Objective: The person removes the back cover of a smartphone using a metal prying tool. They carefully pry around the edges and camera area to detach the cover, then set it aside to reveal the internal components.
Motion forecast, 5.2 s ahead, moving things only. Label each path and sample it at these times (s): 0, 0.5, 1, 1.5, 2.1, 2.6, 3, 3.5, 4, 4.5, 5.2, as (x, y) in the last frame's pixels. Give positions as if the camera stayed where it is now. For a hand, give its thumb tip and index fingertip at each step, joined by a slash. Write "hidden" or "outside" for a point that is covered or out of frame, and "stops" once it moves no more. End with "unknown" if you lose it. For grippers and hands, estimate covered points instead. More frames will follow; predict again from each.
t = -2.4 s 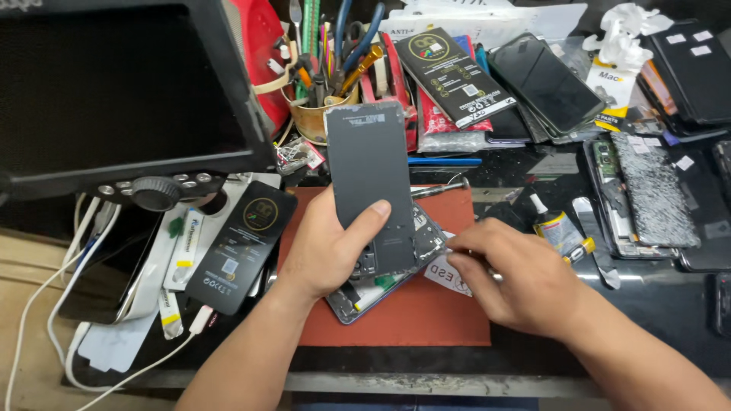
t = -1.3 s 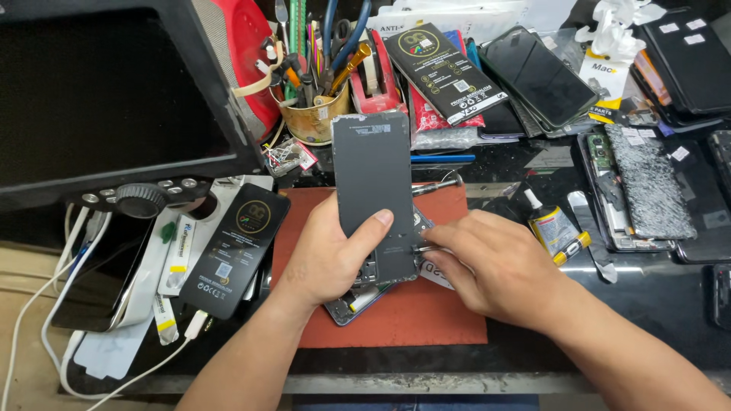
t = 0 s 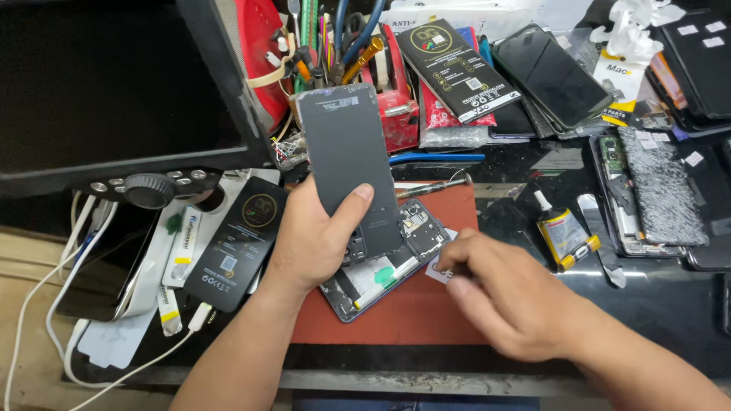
black phone back cover: (348, 171) (366, 181) (373, 188) (373, 188) (370, 187) (368, 188) (371, 187) (379, 192) (384, 195) (390, 202) (390, 203)
thin metal prying tweezers: hidden hidden hidden hidden (499, 226) (518, 265) (486, 256) (447, 245) (450, 243) (449, 255) (448, 263)
left hand: (363, 189)/(370, 178) (383, 195)/(380, 189) (386, 201)/(387, 194) (388, 202)/(389, 194) (386, 204)/(389, 192) (381, 202)/(385, 185) (381, 200)/(389, 187) (389, 204)/(396, 197) (392, 209)/(399, 201) (399, 214)/(402, 207) (400, 214)/(404, 209)
right hand: (453, 283)/(448, 276) (492, 231)/(469, 228) (481, 231)/(462, 212) (495, 232)/(470, 219) (484, 225)/(479, 215) (498, 247)/(477, 238) (480, 244)/(448, 217) (451, 251)/(436, 232) (444, 246)/(440, 236) (443, 261)/(438, 247) (439, 269)/(437, 267)

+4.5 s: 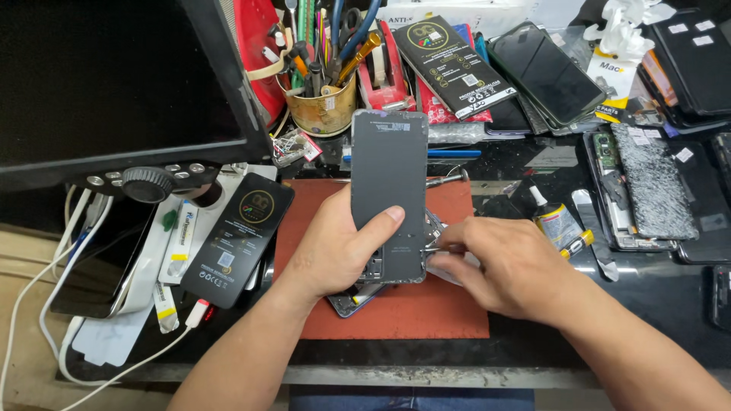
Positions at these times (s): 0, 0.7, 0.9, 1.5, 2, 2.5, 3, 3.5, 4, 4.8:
black phone back cover: (388, 196) (388, 197) (388, 195) (379, 188) (382, 189) (383, 190) (381, 187) (372, 181) (367, 177) (365, 177)
thin metal prying tweezers: (447, 249) (446, 256) (439, 255) (436, 250) (448, 251) (442, 259) (433, 257) (456, 257) (481, 256) hidden
left hand: (397, 208)/(401, 202) (398, 208)/(402, 203) (398, 208)/(400, 201) (394, 200)/(394, 193) (396, 198)/(395, 195) (396, 200)/(395, 196) (390, 196)/(390, 192) (383, 196)/(386, 180) stops
right hand: (441, 255)/(436, 241) (437, 262)/(435, 260) (436, 255)/(429, 261) (432, 254)/(427, 250) (433, 256)/(431, 248) (433, 262)/(426, 259) (430, 258)/(422, 258) (429, 270)/(424, 272) (462, 250)/(449, 253) (450, 296)/(441, 290)

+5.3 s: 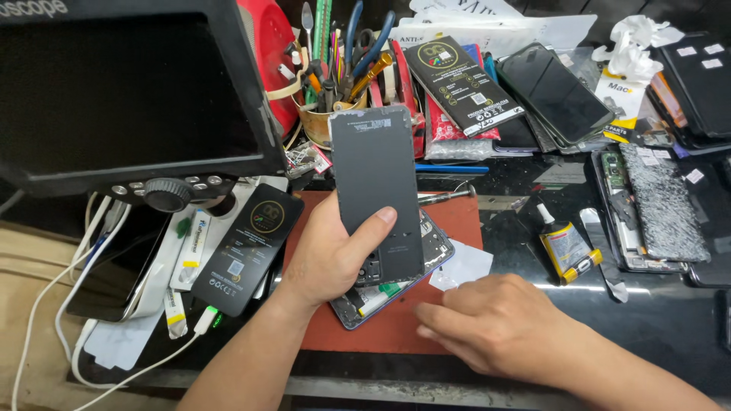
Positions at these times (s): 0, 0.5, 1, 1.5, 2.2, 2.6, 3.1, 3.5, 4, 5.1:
black phone back cover: (377, 194) (381, 197) (405, 224) (445, 302) (443, 301) (448, 301) (451, 301) (459, 266) (446, 258) (361, 201)
left hand: (388, 210)/(394, 196) (392, 215)/(400, 202) (410, 242)/(419, 230) (418, 245)/(461, 225) (419, 264)/(447, 254) (413, 269)/(412, 273) (415, 257)/(413, 264) (423, 253)/(459, 238) (441, 255)/(430, 229) (399, 214)/(426, 203)
right hand: (424, 327)/(421, 310) (435, 318)/(431, 304) (467, 283)/(469, 269) (482, 262)/(485, 270) (459, 260)/(466, 268) (463, 257)/(463, 260) (464, 253)/(465, 261) (498, 223)/(487, 230) (498, 236)/(505, 255) (468, 239)/(447, 221)

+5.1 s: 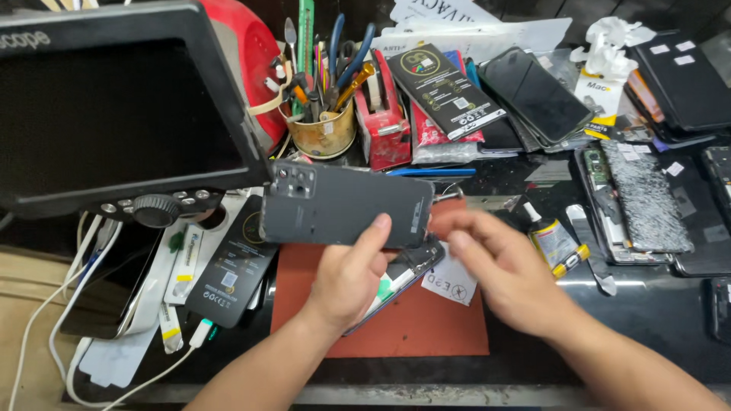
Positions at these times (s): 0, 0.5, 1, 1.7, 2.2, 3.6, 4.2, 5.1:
black phone back cover: (347, 207) (345, 202) (351, 205) (349, 210) (354, 206) (356, 207) (477, 184) (456, 191)
thin metal prying tweezers: hidden hidden (449, 234) (448, 237) (461, 245) (477, 245) hidden hidden
left hand: (385, 218)/(412, 206) (382, 215)/(399, 195) (389, 221)/(396, 236) (390, 222)/(415, 210) (401, 211)/(413, 215) (392, 222)/(403, 207) (405, 242)/(431, 204) (384, 237)/(409, 191)
right hand: (454, 239)/(433, 222) (463, 238)/(451, 211) (450, 238)/(446, 228) (459, 234)/(444, 228) (454, 250)/(452, 235) (462, 248)/(459, 227) (438, 249)/(432, 241) (445, 236)/(444, 243)

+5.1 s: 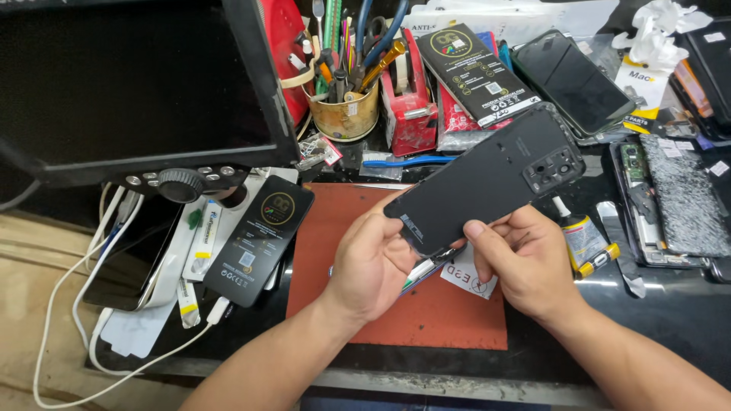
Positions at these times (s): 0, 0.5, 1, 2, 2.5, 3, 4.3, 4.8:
left hand: (408, 224)/(436, 179) (407, 219)/(435, 177) (402, 224)/(430, 178) (405, 228)/(433, 175) (403, 231)/(431, 175) (405, 231)/(433, 175) (411, 225)/(440, 206) (407, 229)/(438, 197)

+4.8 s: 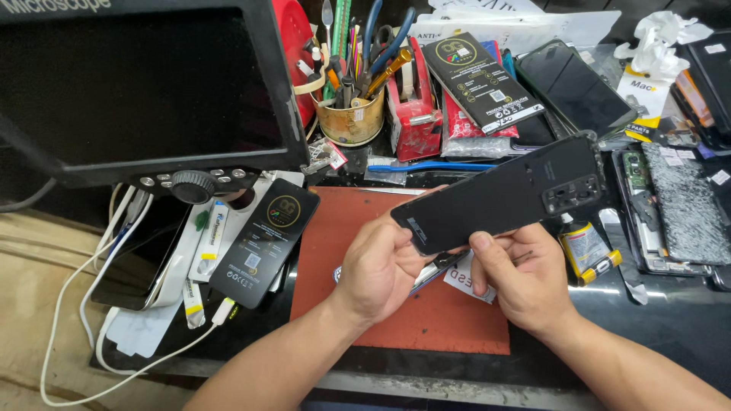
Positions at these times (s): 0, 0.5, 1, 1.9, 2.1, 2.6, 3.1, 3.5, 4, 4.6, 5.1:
black phone back cover: (498, 194) (498, 200) (498, 199) (497, 193) (498, 203) (496, 201) (494, 194) (521, 176) (568, 169) (490, 228) (453, 255)
thin metal prying tweezers: hidden hidden hidden (519, 252) hidden hidden hidden (546, 239) (606, 240) hidden hidden
left hand: (413, 233)/(444, 201) (413, 233)/(441, 187) (413, 235)/(442, 189) (414, 235)/(443, 180) (417, 238)/(442, 184) (416, 234)/(443, 187) (417, 233)/(441, 185) (419, 240)/(438, 175) (443, 243)/(466, 203) (436, 238)/(472, 204) (417, 247)/(390, 254)
right hand: (478, 234)/(470, 236) (475, 234)/(466, 238) (470, 232)/(459, 233) (476, 233)/(466, 232) (472, 237)/(461, 242) (472, 232)/(461, 234) (475, 235)/(465, 235) (501, 220)/(495, 219) (566, 219)/(559, 199) (508, 258)/(487, 234) (475, 274)/(462, 274)

